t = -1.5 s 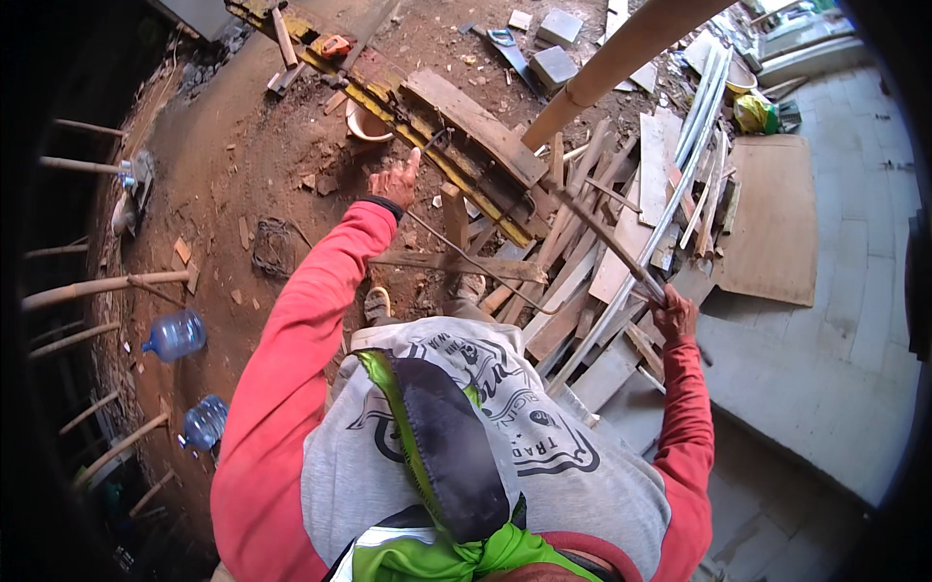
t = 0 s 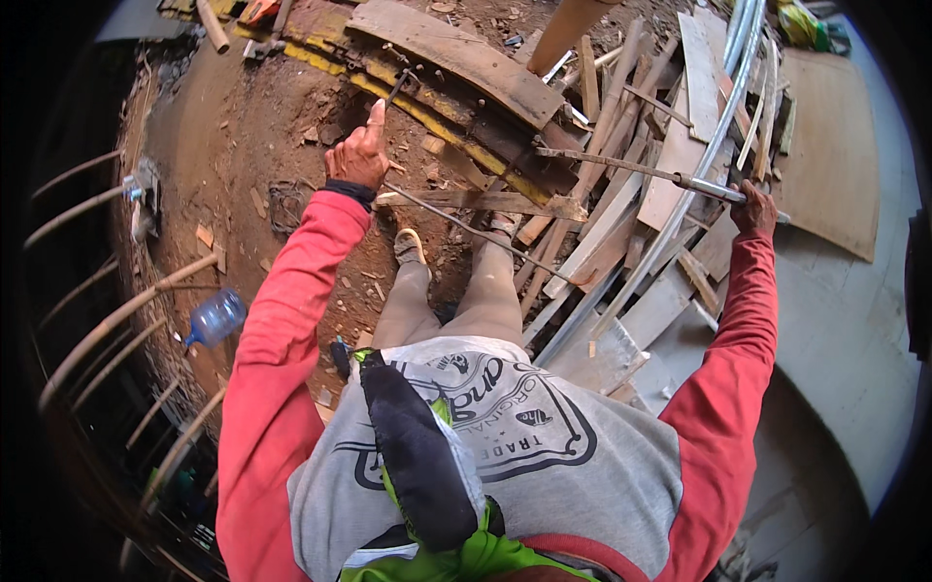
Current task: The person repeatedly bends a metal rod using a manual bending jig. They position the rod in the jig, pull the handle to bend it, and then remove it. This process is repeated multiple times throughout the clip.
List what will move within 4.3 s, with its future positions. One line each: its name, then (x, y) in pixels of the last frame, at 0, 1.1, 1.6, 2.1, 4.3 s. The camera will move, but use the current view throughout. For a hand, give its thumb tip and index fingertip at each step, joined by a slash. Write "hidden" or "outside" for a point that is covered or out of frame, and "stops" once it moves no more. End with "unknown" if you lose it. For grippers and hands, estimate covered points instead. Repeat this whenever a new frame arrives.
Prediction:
thin bent steel rod: (466, 227) (483, 203) (475, 205) (485, 188) (480, 84)
long steel bending lever: (663, 175) (626, 257) (572, 292) (605, 277) (510, 79)
left hand: (372, 133)/(381, 96) (394, 124)/(398, 89) (394, 127)/(397, 91) (413, 118)/(404, 80) (434, 13)/(449, 14)
right hand: (737, 191)/(743, 195) (653, 343)/(658, 341) (575, 377)/(580, 379) (613, 358)/(617, 358) (588, 240)/(617, 225)

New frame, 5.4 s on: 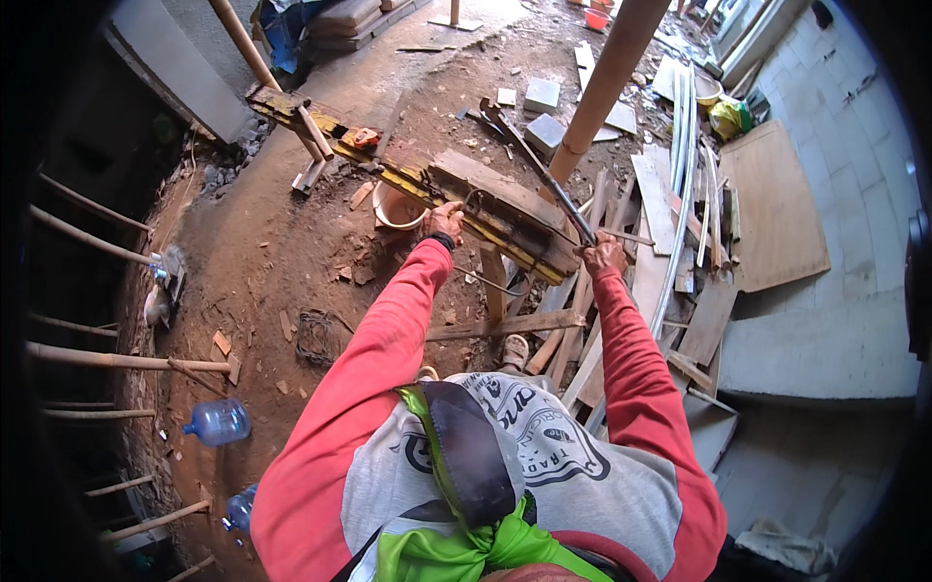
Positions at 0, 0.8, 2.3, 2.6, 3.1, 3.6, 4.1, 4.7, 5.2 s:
thin bent steel rod: (481, 276) (533, 273) (523, 294) (519, 300) (512, 301) (505, 302) (495, 291) (503, 279) (497, 274)
long steel bending lever: (546, 175) (621, 217) (637, 263) (630, 316) (641, 297) (626, 332) (591, 342) (599, 324) (593, 337)
left hand: (459, 212)/(459, 201) (457, 233)/(465, 208) (445, 238)/(455, 210) (447, 241)/(457, 211) (447, 236)/(457, 209) (447, 239)/(457, 211) (455, 233)/(463, 209) stops
right hand: (581, 249)/(592, 240) (650, 279)/(666, 282) (684, 242)/(688, 242) (680, 335)/(682, 325) (692, 309)/(695, 305) (667, 368)/(670, 363) (610, 410)/(614, 410) (622, 394)/(627, 395) (618, 397)/(622, 394)

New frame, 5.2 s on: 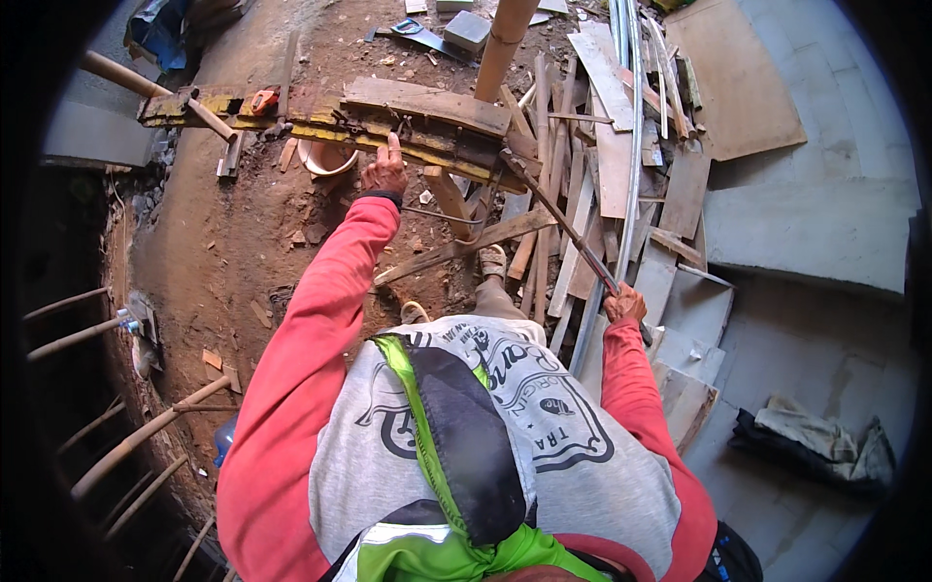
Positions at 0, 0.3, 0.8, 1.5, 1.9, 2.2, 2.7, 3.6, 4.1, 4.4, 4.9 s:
thin bent steel rod: (451, 196) (443, 190) (453, 155) (469, 184) (467, 192) (473, 190) (477, 181) (497, 180) (471, 184) (457, 172) (459, 183)
long steel bending lever: (572, 236) (572, 239) (585, 198) (592, 112) (546, 121) (554, 157) (554, 149) (579, 134) (546, 110) (539, 116) (572, 122)
left hand: (392, 161)/(390, 135) (391, 163)/(390, 137) (395, 122)/(400, 121) (437, 221)/(438, 218) (447, 229)/(441, 228) (427, 184)/(416, 176) (429, 157)/(421, 173) (454, 119)/(443, 139) (411, 118)/(405, 139) (415, 128)/(406, 138) (417, 147)/(407, 159)
right hand: (614, 295)/(617, 292) (614, 297)/(619, 299) (576, 285)/(586, 292) (545, 224)/(550, 229) (505, 201)/(514, 198) (511, 197)/(522, 197) (513, 194)/(516, 202) (532, 198)/(536, 186) (498, 179)/(500, 182) (493, 170)/(495, 174) (531, 202)/(542, 202)

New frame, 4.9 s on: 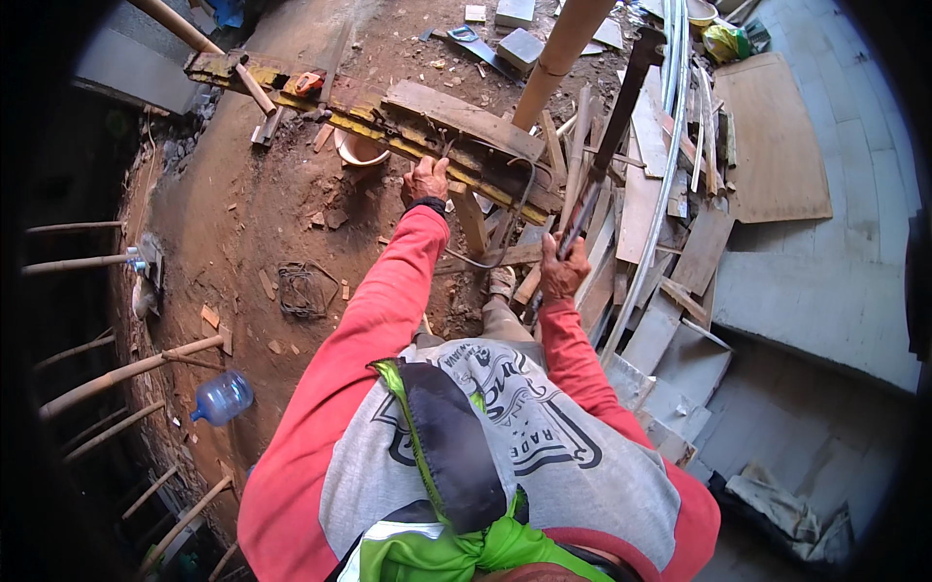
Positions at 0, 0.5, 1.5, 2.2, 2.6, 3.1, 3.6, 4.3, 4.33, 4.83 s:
thin bent steel rod: (481, 201) (485, 199) (477, 201) (480, 201) (473, 202) (473, 203) (466, 206) stops
long steel bending lever: (600, 163) (431, 208) (427, 213) (473, 187) (645, 208) (641, 189) (633, 189) (624, 204) (626, 209) (608, 240)
left hand: (446, 158)/(435, 168) (444, 157)/(430, 168) (445, 158)/(430, 171) (435, 161)/(436, 179) (400, 198)/(420, 205) (402, 205)/(417, 209) (400, 205)/(416, 211) (396, 208)/(410, 219) stops
right hand: (545, 234)/(557, 236) (510, 233)/(502, 212) (494, 241)/(495, 223) (539, 257)/(547, 242) (693, 242)/(705, 240) (698, 197)/(698, 189) (688, 186)/(687, 184) (676, 201)/(674, 200) (674, 209)/(673, 208) (652, 261)/(659, 265)

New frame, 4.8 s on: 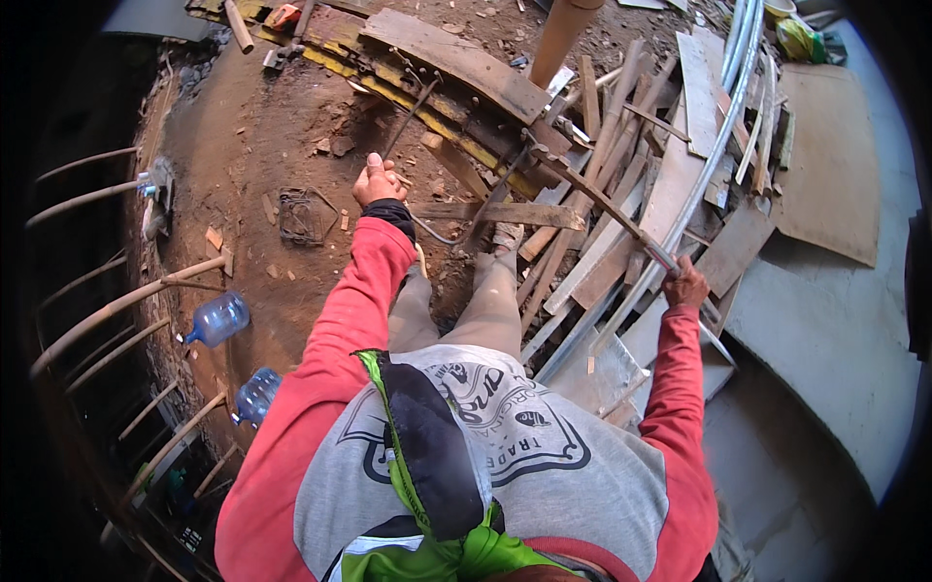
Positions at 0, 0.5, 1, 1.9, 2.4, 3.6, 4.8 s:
thin bent steel rod: (453, 163) (456, 159) (475, 149) (465, 148) (466, 146) (449, 162) (456, 157)
long steel bending lever: (626, 223) (577, 273) (537, 285) (607, 240) (538, 266) (575, 255) (603, 241)
left hand: (369, 152)/(386, 163) (376, 148)/(394, 159) (396, 136)/(415, 151) (416, 128)/(404, 138) (405, 121)/(403, 135) (378, 192)/(402, 202) (391, 191)/(400, 194)
right hand: (672, 261)/(678, 267) (588, 347)/(592, 349) (522, 357)/(530, 369) (609, 322)/(626, 332) (527, 354)/(543, 358) (600, 359)/(612, 353) (638, 329)/(647, 330)

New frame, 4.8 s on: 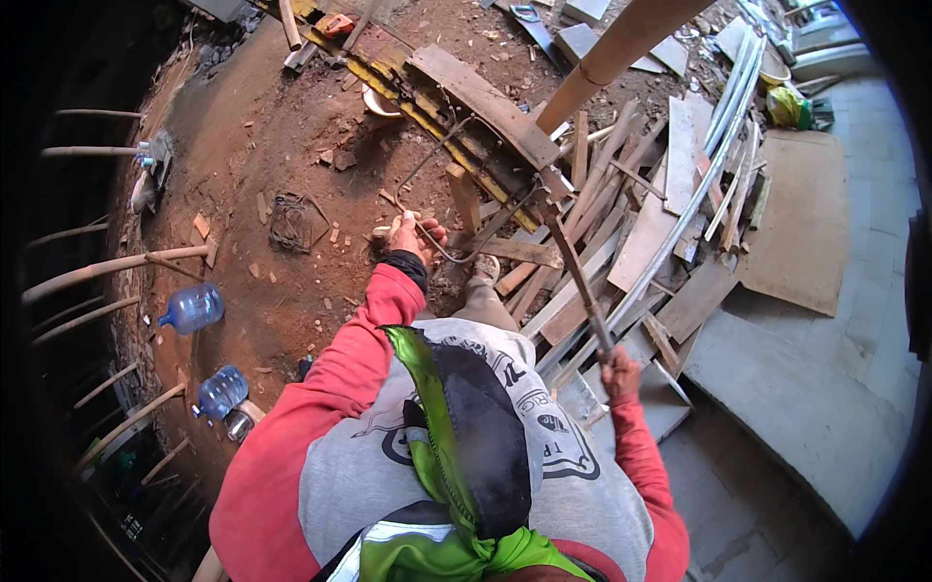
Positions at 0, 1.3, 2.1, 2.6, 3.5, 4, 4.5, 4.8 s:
thin bent steel rod: (466, 189) (476, 184) (478, 179) (472, 185) (516, 165) (382, 247) (378, 247) (407, 235)
long steel bending lever: (580, 279) (558, 271) (598, 188) (600, 185) (615, 199) (514, 103) (495, 96) (493, 116)
left hand: (405, 209)/(411, 213) (433, 155)/(427, 150) (433, 140)/(430, 147) (426, 143)/(431, 158) (474, 147)/(479, 169) (328, 245)/(344, 258) (338, 226)/(348, 245) (403, 218)/(403, 225)
right hand: (604, 357)/(611, 359) (525, 354)/(536, 371) (597, 264)/(611, 272) (605, 253)/(617, 254) (626, 245)/(635, 242) (532, 132)/(541, 121) (532, 135)/(544, 114) (433, 211)/(421, 183)

